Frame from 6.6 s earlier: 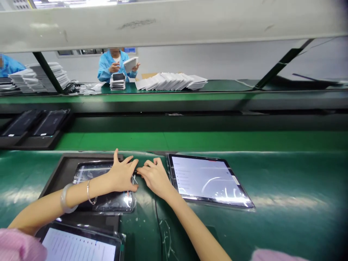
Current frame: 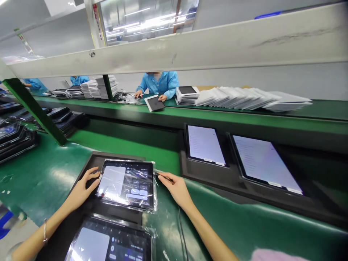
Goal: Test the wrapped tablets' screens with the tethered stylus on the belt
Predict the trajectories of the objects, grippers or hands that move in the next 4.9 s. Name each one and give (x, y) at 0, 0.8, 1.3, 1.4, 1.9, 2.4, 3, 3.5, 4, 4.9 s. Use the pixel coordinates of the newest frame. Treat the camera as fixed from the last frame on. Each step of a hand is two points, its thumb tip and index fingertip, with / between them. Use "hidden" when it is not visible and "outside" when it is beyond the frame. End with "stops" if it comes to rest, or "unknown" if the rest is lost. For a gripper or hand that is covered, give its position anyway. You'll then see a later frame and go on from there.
black cable with stylus-like plug: (163, 177) (161, 171) (161, 172) (161, 173) (158, 173) (157, 173) (159, 175) (169, 182) outside outside
left hand: (98, 179)/(98, 168) (113, 191)/(121, 178) (116, 197)/(128, 189) (118, 195)/(129, 187) (135, 204)/(144, 193) (145, 190)/(147, 190) (159, 192)/(163, 167) (163, 198)/(170, 171) (141, 211)/(144, 175) (59, 246)/(64, 225)
right hand: (160, 177)/(157, 175) (159, 173)/(157, 170) (166, 170)/(162, 171) (165, 171)/(161, 171) (161, 174)/(156, 174) (160, 175)/(155, 173) (164, 175)/(157, 177) (173, 185)/(167, 184) outside outside/(151, 259)

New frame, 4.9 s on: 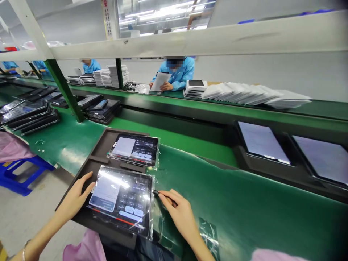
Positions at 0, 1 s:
left hand: (92, 181)/(92, 172) (118, 203)/(117, 165)
right hand: (160, 193)/(156, 195) (175, 187)/(168, 186)

